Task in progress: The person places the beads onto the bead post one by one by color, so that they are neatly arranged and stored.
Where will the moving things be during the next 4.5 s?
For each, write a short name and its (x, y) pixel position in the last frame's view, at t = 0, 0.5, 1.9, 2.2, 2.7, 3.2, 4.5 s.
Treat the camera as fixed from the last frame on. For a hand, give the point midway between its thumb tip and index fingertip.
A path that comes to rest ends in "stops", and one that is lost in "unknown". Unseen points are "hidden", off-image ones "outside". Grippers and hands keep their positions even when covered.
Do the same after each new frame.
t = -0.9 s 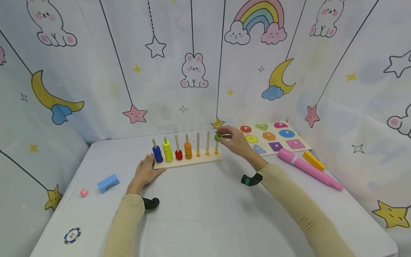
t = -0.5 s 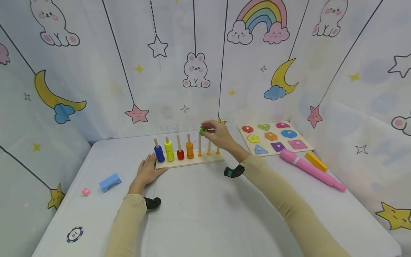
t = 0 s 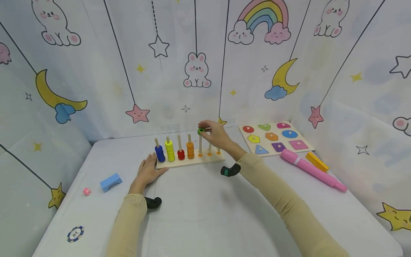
green wooden bead: (200, 131) (200, 153) stops
green wooden bead: hidden hidden (281, 190) (282, 189) (281, 188) (254, 163) (200, 135)
right hand: (200, 129) (206, 127) (276, 176) (280, 184) (280, 185) (253, 161) (199, 130)

